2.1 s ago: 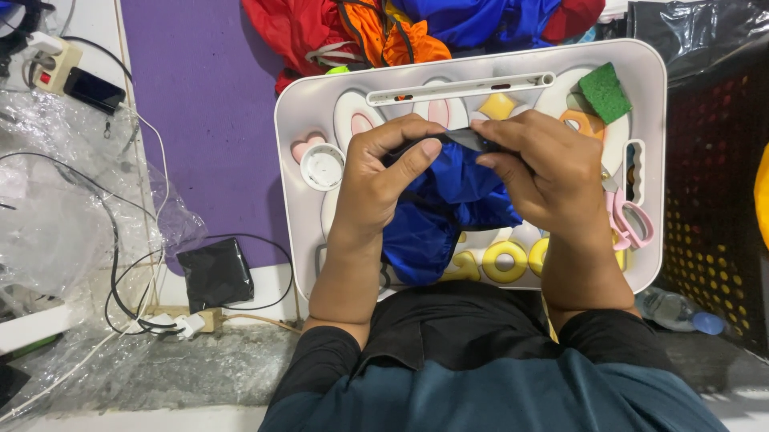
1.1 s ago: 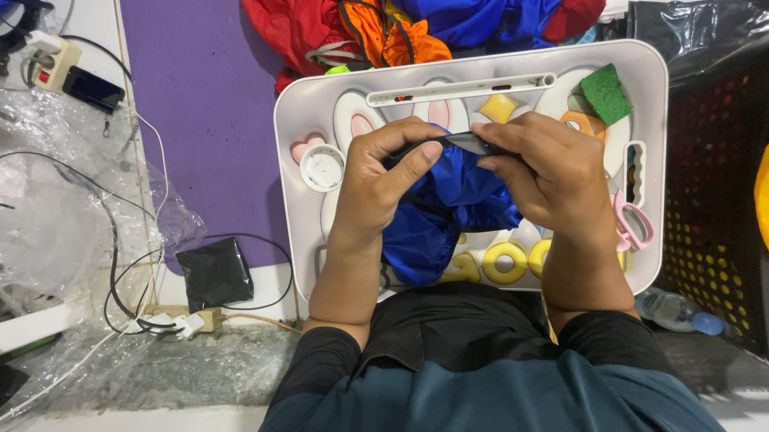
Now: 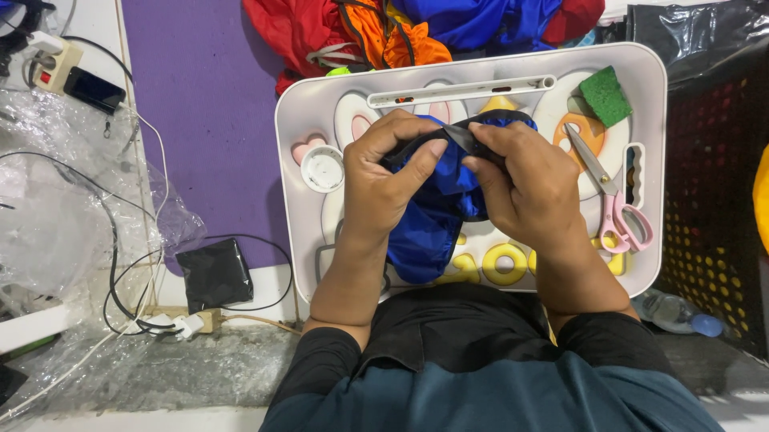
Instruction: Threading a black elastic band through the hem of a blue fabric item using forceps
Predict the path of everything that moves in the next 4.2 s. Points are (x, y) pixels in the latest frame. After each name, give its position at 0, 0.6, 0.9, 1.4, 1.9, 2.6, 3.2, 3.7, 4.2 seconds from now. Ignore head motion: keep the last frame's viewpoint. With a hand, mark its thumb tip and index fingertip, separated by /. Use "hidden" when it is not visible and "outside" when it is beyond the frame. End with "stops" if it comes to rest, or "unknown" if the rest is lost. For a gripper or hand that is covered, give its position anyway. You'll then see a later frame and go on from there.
black thread snips: (479, 148) (478, 146) (480, 145) (484, 146) (482, 147) (484, 151) (482, 156) (483, 158) (475, 165)
left hand: (447, 142)/(444, 134) (447, 140)/(445, 132) (449, 141)/(447, 134) (444, 140)/(445, 134) (447, 146)/(451, 143) (441, 147)/(456, 147) (433, 144)/(453, 154) (430, 144)/(446, 162) (433, 147)/(447, 169)
right hand: (470, 148)/(472, 126) (471, 149)/(472, 118) (470, 146)/(471, 121) (475, 158)/(477, 124) (474, 153)/(474, 129) (479, 158)/(474, 131) (476, 163)/(472, 139) (475, 168)/(475, 138) (466, 172)/(466, 143)

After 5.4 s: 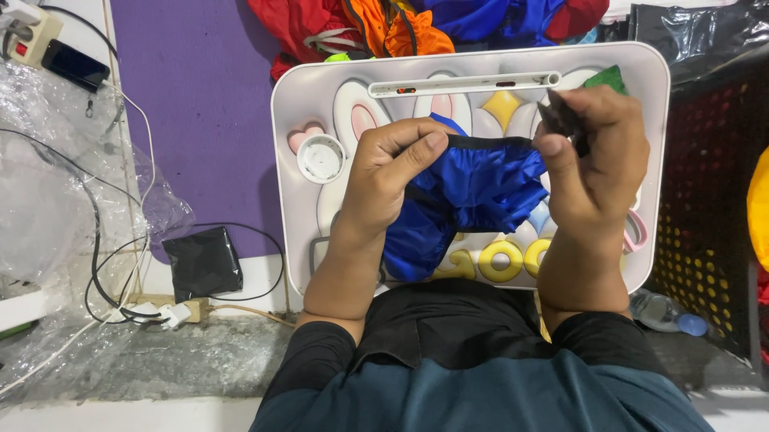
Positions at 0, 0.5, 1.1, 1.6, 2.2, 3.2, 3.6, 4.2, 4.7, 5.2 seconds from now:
blue fabric item with black elastic trim: (449, 202) (453, 201) (460, 192) (460, 193) (461, 182) (458, 188) (459, 180) (449, 175) (456, 193) (459, 198)
black thread snips: (565, 122) (521, 151) (554, 122) (568, 107) (597, 92) (531, 150) (554, 139) (494, 186) (516, 143) (514, 138)
left hand: (439, 141)/(460, 146) (465, 156)/(470, 149) (456, 144)/(451, 119) (425, 146)/(434, 153) (430, 129)/(426, 117) (456, 166)/(466, 139) (447, 157)/(462, 141) (449, 153)/(456, 129) (454, 170)/(458, 158) (461, 153)/(451, 148)
right hand: (543, 132)/(566, 100) (480, 146)/(483, 152) (511, 116)/(525, 117) (531, 110)/(532, 115) (562, 96)/(565, 97) (491, 142)/(494, 137) (507, 122)/(511, 124) (447, 177)/(487, 133) (481, 136)/(489, 130) (484, 133)/(477, 124)

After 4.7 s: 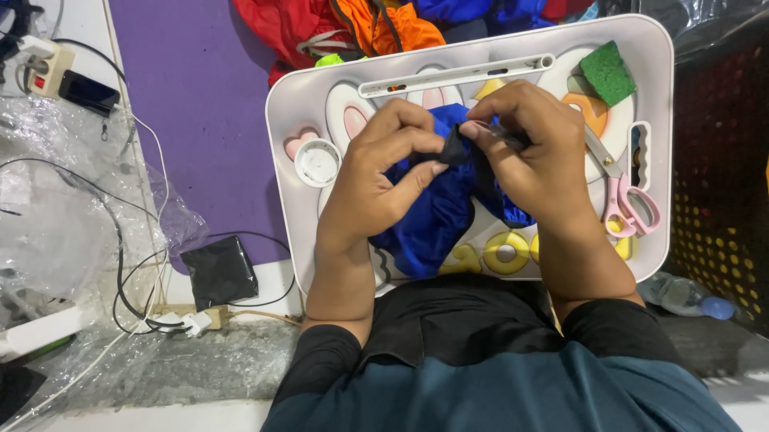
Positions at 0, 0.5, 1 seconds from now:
left hand: (442, 169)/(444, 157) (447, 151)/(437, 147) (443, 155)/(436, 145)
right hand: (471, 131)/(477, 125) (474, 128)/(465, 119) (486, 161)/(491, 122)

